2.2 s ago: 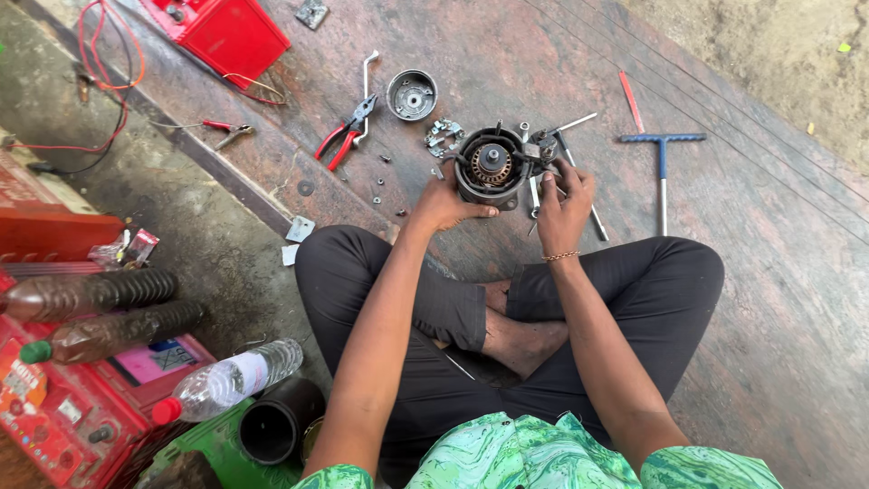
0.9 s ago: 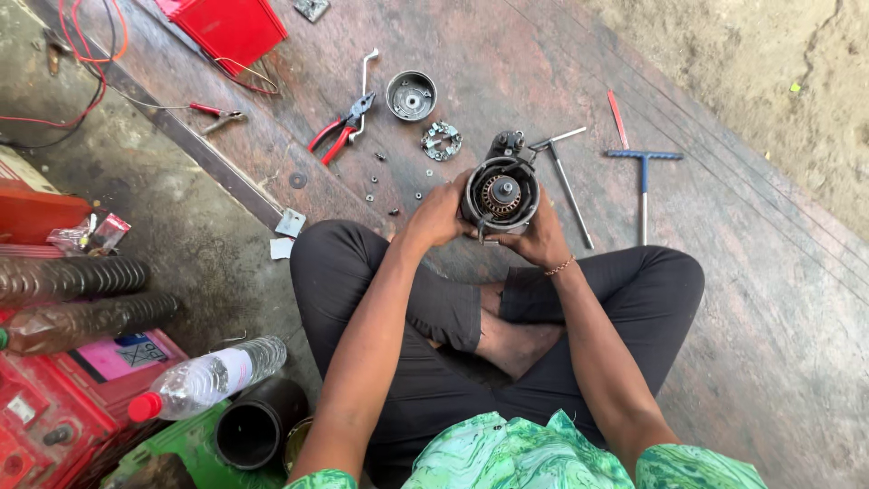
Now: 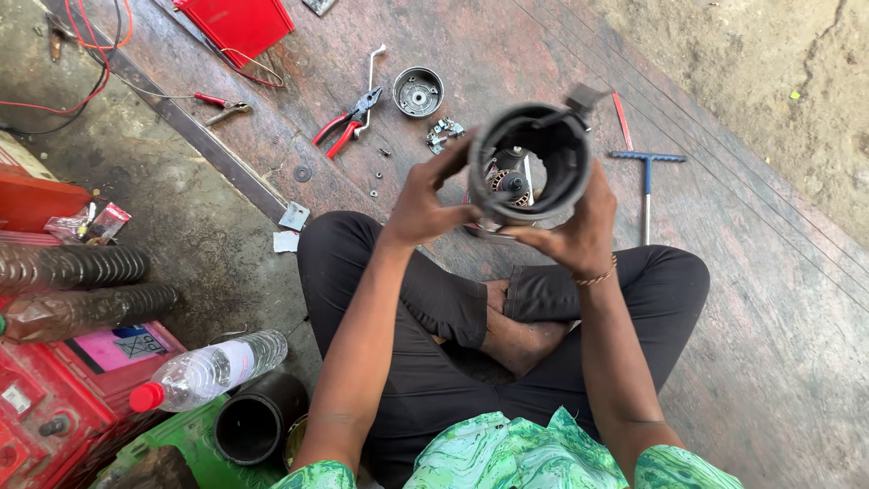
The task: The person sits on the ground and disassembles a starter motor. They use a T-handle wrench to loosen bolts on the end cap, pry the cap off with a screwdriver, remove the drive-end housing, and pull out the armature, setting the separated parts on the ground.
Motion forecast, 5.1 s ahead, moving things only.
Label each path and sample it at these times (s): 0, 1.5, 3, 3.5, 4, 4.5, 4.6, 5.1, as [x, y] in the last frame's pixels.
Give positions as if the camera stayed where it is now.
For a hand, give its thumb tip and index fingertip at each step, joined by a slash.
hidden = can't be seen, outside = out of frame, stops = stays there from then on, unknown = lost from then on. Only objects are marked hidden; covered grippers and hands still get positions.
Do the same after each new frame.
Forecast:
dark cylindrical motor field housing: [530, 163] [377, 133] [485, 219] [483, 212] [486, 213] stops
starter motor body with armature and solenoid: [511, 187] [513, 118] stops
left hand: [491, 220]/[481, 130] [335, 136]/[367, 122] [461, 240]/[452, 201] [464, 223]/[454, 181] [472, 208]/[456, 197] [475, 206]/[470, 199] stops
right hand: [499, 231]/[561, 143] [489, 136]/[544, 99] [479, 252]/[508, 182] [501, 229]/[501, 180] [487, 211]/[505, 208] [495, 209]/[503, 211] stops

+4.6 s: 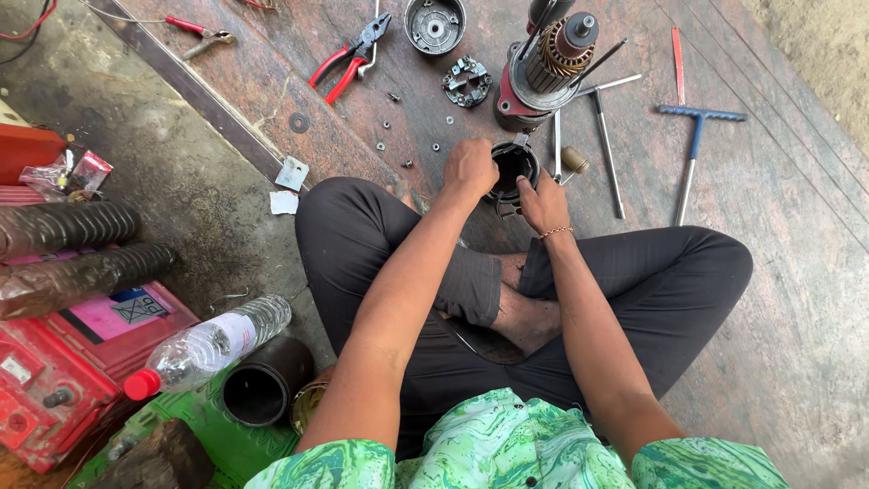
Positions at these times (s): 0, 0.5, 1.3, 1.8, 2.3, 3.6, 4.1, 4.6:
dark cylindrical motor field housing: [511, 173] [511, 172] [511, 171] [511, 171] [511, 171] [574, 161] [643, 33] outside
left hand: [493, 160]/[487, 151] [493, 161]/[488, 150] [490, 166]/[486, 149] [488, 166]/[487, 146] [490, 165]/[489, 143] [527, 140]/[510, 142] [520, 237]/[506, 207] [517, 231]/[503, 205]
right hand: [516, 166]/[527, 166] [516, 166]/[525, 165] [514, 161]/[529, 161] [518, 165]/[531, 162] [518, 168]/[529, 163] [575, 161]/[563, 173] [635, 27]/[613, 39] [640, 29]/[626, 42]

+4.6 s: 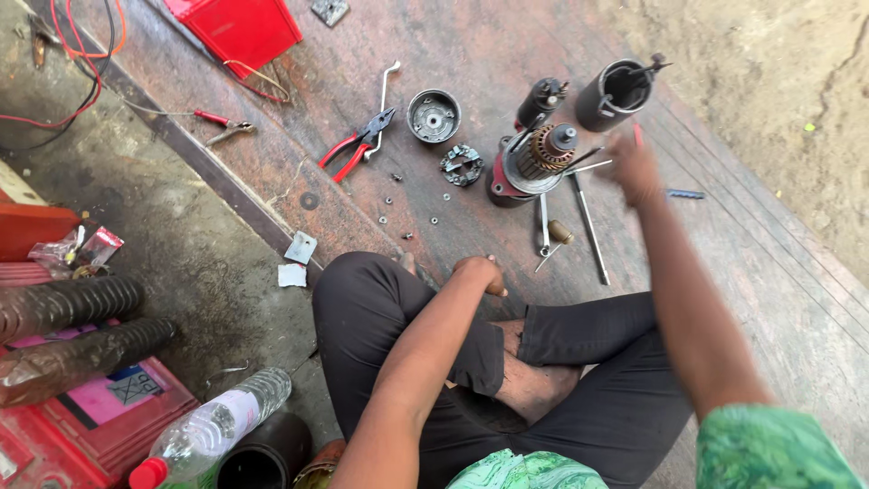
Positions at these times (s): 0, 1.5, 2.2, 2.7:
left hand: [509, 296]/[494, 270] [572, 275]/[554, 267] [618, 254]/[607, 257] [595, 316]/[611, 296]
right hand: [607, 125]/[596, 133] [539, 223]/[526, 215] outside outside

